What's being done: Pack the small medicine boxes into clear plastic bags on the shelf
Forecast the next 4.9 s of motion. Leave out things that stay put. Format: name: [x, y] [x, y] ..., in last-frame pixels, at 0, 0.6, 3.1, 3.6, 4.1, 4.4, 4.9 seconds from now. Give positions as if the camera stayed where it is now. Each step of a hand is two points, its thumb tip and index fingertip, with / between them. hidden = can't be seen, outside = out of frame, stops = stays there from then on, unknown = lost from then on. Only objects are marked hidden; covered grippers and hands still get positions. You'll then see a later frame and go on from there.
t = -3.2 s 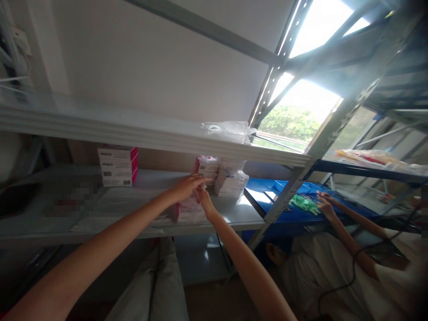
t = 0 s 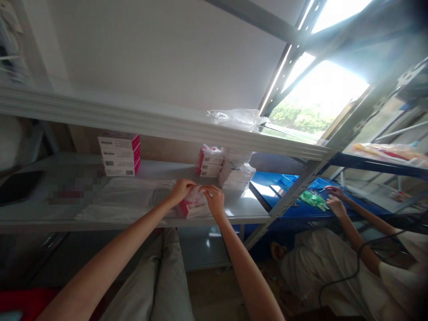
left hand: [193, 187]/[197, 188] [176, 195]/[181, 196] [213, 147]/[211, 146] unknown

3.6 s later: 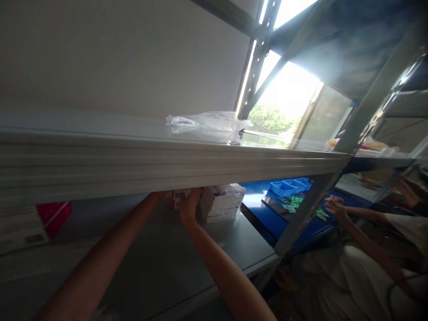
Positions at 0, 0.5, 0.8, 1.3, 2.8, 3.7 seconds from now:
right hand: [184, 193]/[195, 180] [190, 211]/[197, 195] [193, 209]/[198, 194] [193, 209]/[197, 195] [196, 218]/[193, 207] outside/[39, 314]

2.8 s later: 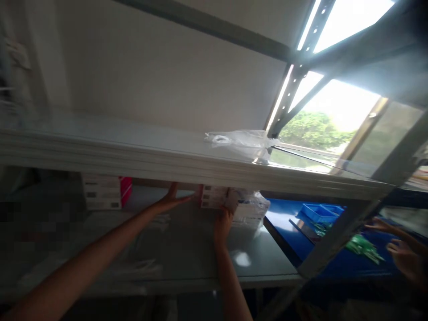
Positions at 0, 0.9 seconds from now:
right hand: [219, 218]/[217, 208] [126, 266]/[121, 250]

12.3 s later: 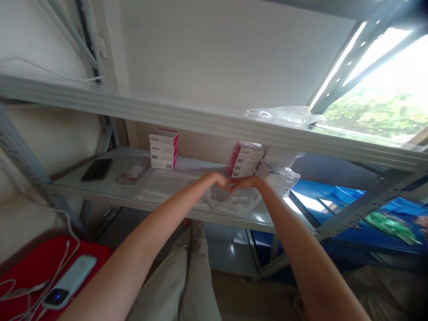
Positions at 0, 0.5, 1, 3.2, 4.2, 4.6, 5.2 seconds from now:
pink and white medicine box: [164, 136] [164, 136] [164, 136] [163, 145] [236, 173] [236, 190] [231, 185]

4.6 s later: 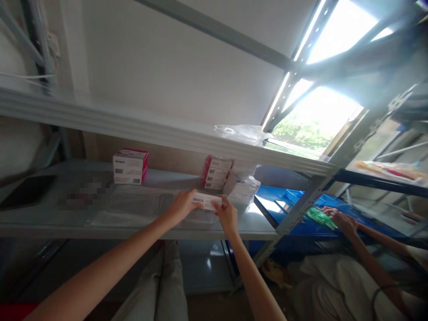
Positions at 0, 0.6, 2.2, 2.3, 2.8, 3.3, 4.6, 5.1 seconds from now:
clear plastic bag: [203, 215] [203, 215] [201, 206] [202, 206] [203, 206] [203, 204] stops
left hand: [200, 206]/[198, 197] [195, 201]/[194, 190] [173, 210]/[172, 212] [171, 207]/[171, 210] [183, 222]/[191, 209] [176, 195]/[176, 200] [214, 192]/[218, 194] [203, 189]/[209, 189]
right hand: [214, 201]/[217, 197] [208, 200]/[211, 193] [222, 201]/[220, 199] [225, 201]/[224, 199] [227, 198]/[224, 199] [231, 193]/[231, 193] [201, 201]/[201, 193] [207, 189]/[200, 190]

